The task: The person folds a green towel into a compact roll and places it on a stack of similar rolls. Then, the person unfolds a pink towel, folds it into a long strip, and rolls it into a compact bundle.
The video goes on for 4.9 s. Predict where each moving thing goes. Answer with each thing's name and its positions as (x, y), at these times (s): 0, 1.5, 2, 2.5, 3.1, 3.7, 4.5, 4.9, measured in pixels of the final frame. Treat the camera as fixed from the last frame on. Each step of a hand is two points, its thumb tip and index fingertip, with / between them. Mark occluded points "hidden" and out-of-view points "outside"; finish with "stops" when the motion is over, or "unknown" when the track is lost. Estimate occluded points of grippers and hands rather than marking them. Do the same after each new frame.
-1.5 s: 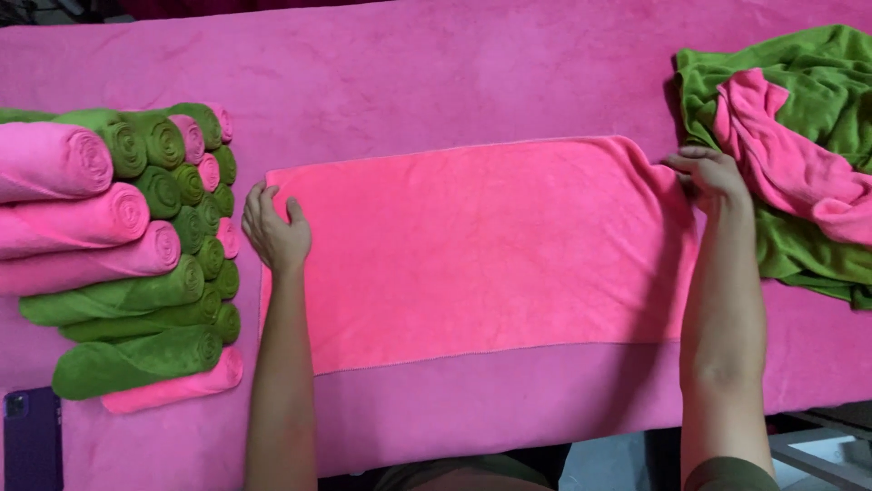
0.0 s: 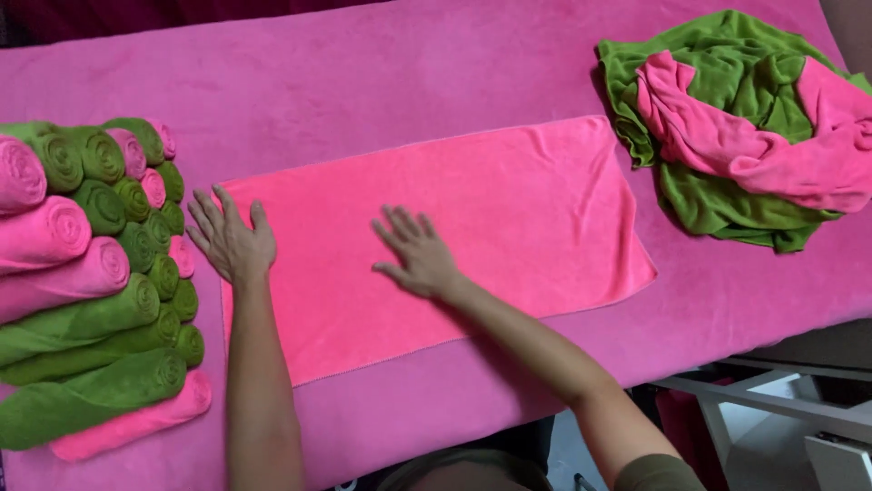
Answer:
pink towel: (443, 243) (442, 250) (440, 257) (435, 250) (446, 242) (450, 249) (445, 254) (460, 256)
left hand: (257, 205)/(215, 186) (261, 209)/(218, 188) (259, 213)/(216, 193) (261, 214)/(220, 196) (503, 252)/(504, 212) (293, 354)/(243, 329) (271, 210)/(224, 182) (281, 206)/(237, 177)
right hand: (373, 269)/(371, 222) (652, 272)/(666, 261) (603, 257)/(621, 236) (600, 196)/(625, 169) (601, 199)/(624, 169) (602, 203)/(626, 173) (602, 202)/(625, 176) (619, 238)/(648, 207)

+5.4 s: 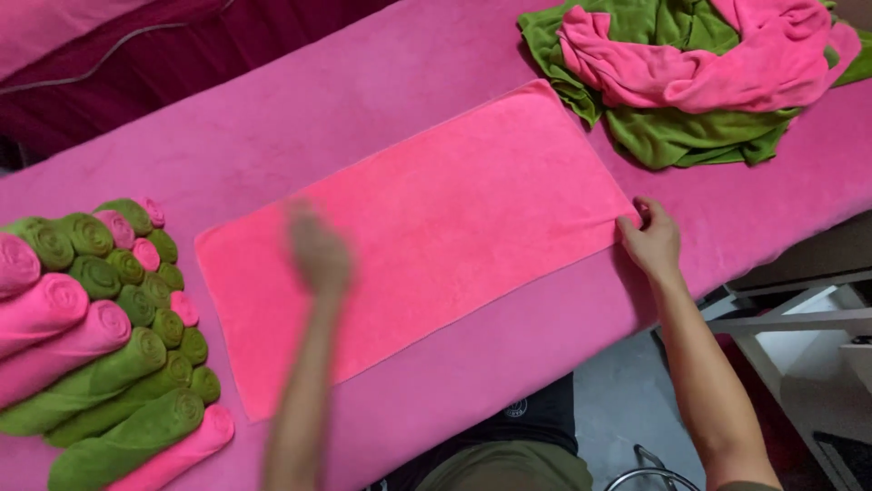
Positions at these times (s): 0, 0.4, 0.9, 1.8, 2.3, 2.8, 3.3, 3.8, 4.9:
pink towel: (422, 239) (396, 244) (385, 241) (379, 247) (379, 241) (379, 250) (388, 240) (383, 247) (368, 249)
left hand: (330, 222)/(305, 204) (521, 158)/(526, 154) (412, 135)/(409, 145) (393, 140)/(379, 137) (434, 199)/(396, 184) (448, 254)/(405, 235) (460, 305)/(423, 271) (464, 309)/(433, 270) (270, 418)/(265, 390)
right hand: (617, 218)/(635, 195) (554, 123)/(561, 101) (528, 87)/(527, 64) (518, 86)/(528, 63) (513, 135)/(519, 100) (487, 205)/(479, 177) (377, 177)/(383, 144) (438, 267)/(433, 228) (459, 320)/(450, 311)

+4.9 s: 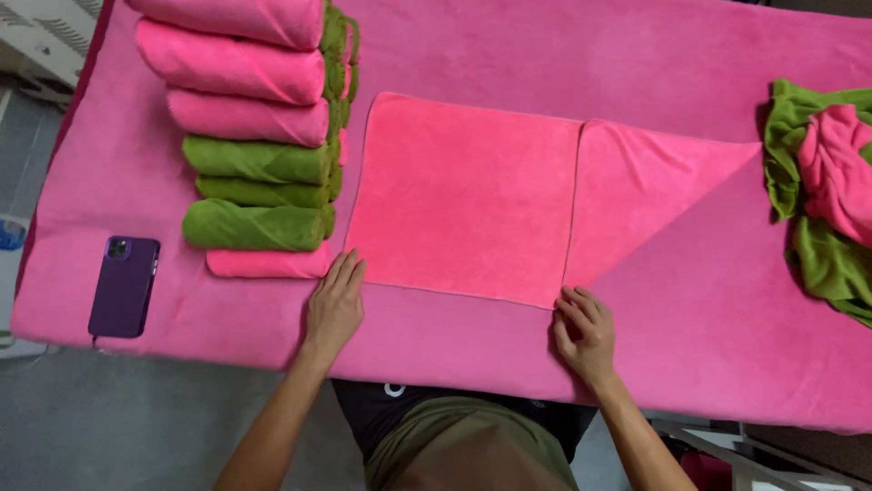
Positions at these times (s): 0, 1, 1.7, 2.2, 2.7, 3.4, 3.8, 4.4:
pink towel: (525, 205) (526, 207) (538, 188) (536, 157) (535, 152) (539, 157) stops
left hand: (353, 288)/(362, 264) (348, 279)/(348, 263) (368, 215)/(368, 212) (378, 95)/(379, 90) (381, 93)/(368, 80) (358, 165)/(347, 141) (415, 146)/(420, 132) (394, 95)/(389, 81)
right hand: (556, 314)/(555, 303) (562, 304)/(560, 303) (584, 250)/(584, 250) (602, 127)/(608, 115) (589, 116)/(600, 103) (647, 204)/(657, 193) (601, 177)/(608, 157) (585, 131)/(598, 114)

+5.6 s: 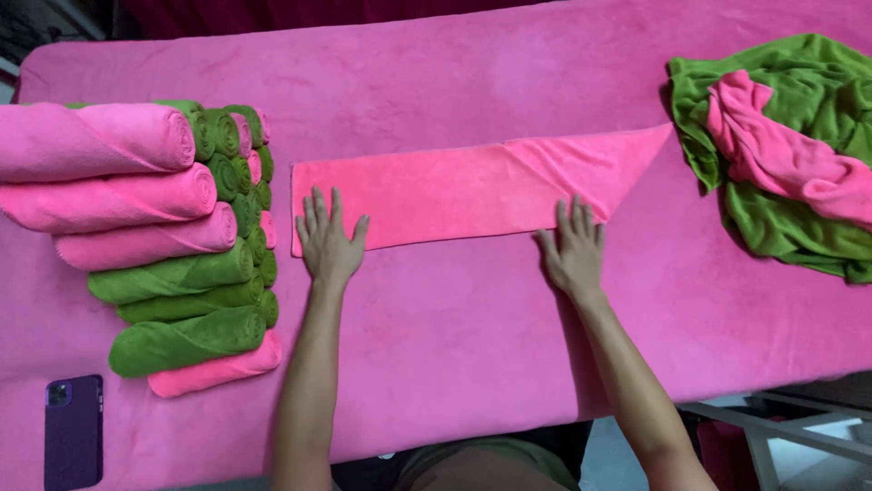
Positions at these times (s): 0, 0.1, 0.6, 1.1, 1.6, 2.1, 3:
pink towel: (470, 191) (467, 192) (469, 192) (468, 191) (469, 189) (468, 193) (476, 208)
left hand: (369, 218)/(337, 191) (367, 217)/(335, 191) (367, 219)/(334, 193) (366, 214)/(334, 189) (366, 214)/(334, 188) (366, 217)/(333, 192) (339, 273)/(341, 264)
right hand: (537, 231)/(560, 201) (566, 236)/(591, 210) (559, 198)/(563, 164) (612, 142)/(626, 111) (498, 176)/(498, 137) (612, 254)/(598, 248) (632, 192)/(617, 174)

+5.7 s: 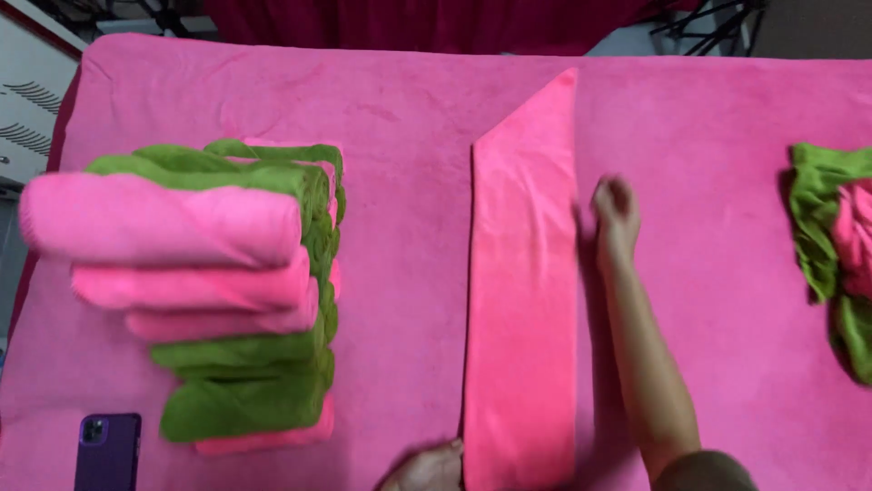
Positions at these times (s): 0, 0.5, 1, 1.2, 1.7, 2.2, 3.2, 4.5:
pink towel: hidden (530, 304) (539, 303) (537, 306) (537, 334) (542, 305) stops
right hand: (598, 192)/(617, 179) (558, 471)/(576, 466) (574, 465)/(595, 467) (578, 471)/(598, 473) outside (611, 358)/(622, 347) (552, 428)/(549, 413) (541, 381)/(560, 337)

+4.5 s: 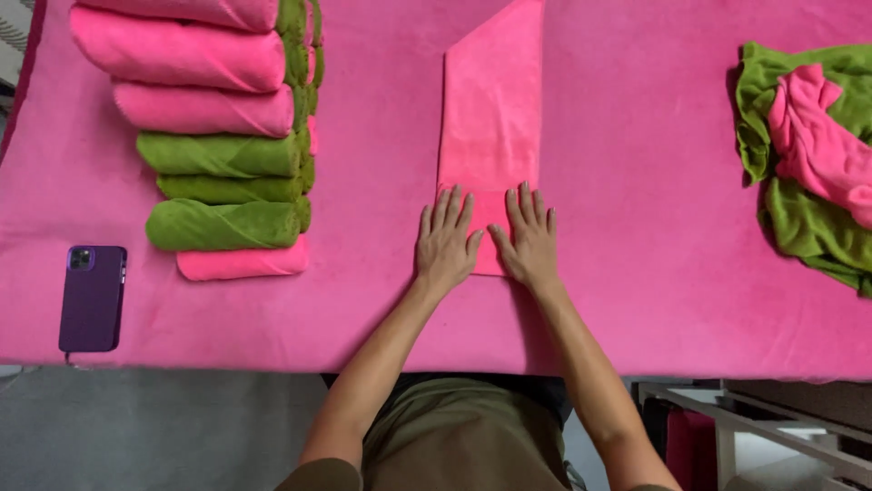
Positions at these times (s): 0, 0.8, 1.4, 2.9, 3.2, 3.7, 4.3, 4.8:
pink towel: (492, 153) (495, 152) (497, 148) (496, 139) (495, 136) (492, 150) (495, 146) (495, 142)
left hand: (482, 228)/(472, 193) (482, 270)/(480, 265) (459, 262)/(466, 264) (457, 267)/(476, 245) (458, 246)/(475, 237) (452, 256)/(465, 252) (471, 259)/(482, 243) (466, 250)/(488, 231)
right hand: (490, 224)/(509, 188) (498, 269)/(500, 263) (530, 265)/(516, 267) (520, 266)/(510, 253) (519, 244)/(513, 239) (513, 257)/(510, 255) (518, 238)/(511, 235) (507, 228)/(503, 223)

